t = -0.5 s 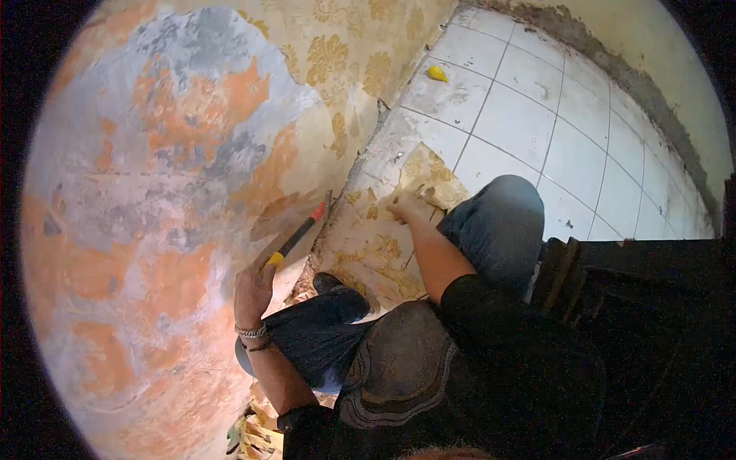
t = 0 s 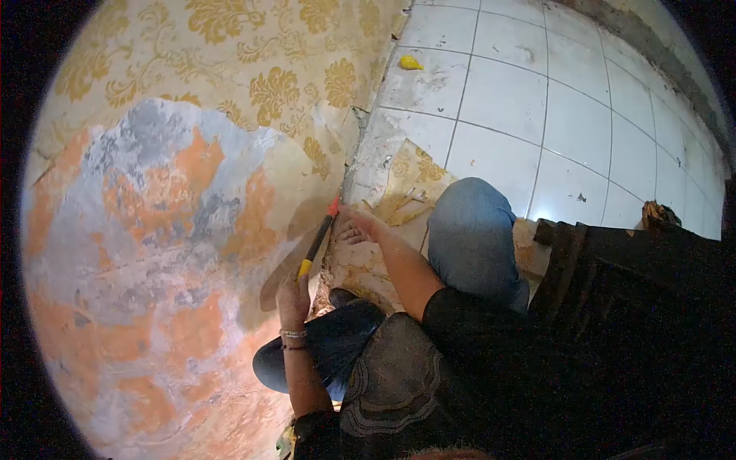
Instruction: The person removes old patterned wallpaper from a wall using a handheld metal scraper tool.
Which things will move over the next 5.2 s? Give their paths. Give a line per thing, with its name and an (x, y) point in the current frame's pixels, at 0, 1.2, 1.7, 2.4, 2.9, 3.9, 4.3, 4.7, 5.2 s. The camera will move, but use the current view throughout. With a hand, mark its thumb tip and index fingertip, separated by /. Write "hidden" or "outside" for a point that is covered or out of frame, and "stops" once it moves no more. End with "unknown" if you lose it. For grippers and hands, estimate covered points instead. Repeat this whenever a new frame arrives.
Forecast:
scraper with red, black and yellow handle: (320, 237) (301, 224) (292, 230) (298, 221) (303, 219) (292, 241) (293, 243) (294, 244) (282, 236)
left hand: (305, 274)/(300, 268) (302, 269)/(293, 264) (291, 278)/(284, 271) (301, 267)/(290, 260) (305, 260)/(295, 254) (292, 290)/(279, 281) (294, 291)/(283, 282) (296, 292)/(284, 284) (283, 285)/(271, 272)
right hand: (338, 207)/(337, 220) (293, 210)/(294, 214) (288, 215)/(287, 223) (295, 208)/(294, 218) (299, 202)/(298, 213) (286, 230)/(289, 234) (287, 231)/(290, 235) (287, 231)/(290, 236) (278, 223)/(278, 229)

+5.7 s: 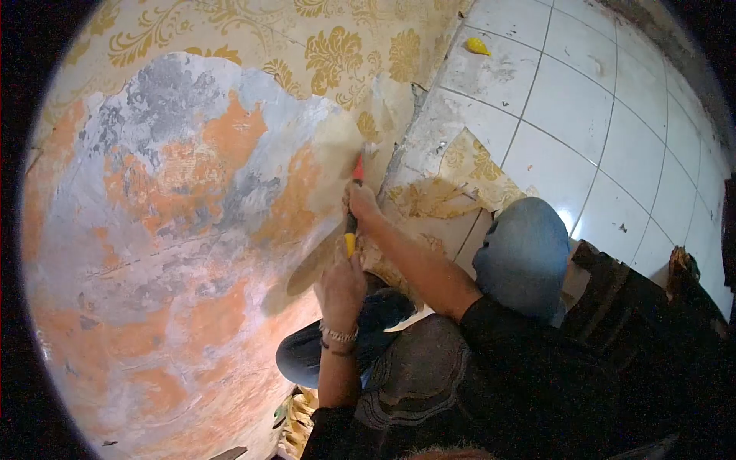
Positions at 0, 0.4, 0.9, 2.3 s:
scraper with red, black and yellow handle: (354, 204) (359, 205) (363, 203) (371, 195)
left hand: (355, 252)/(344, 246) (366, 254)/(350, 243) (366, 252)/(352, 243) (367, 237)/(357, 236)

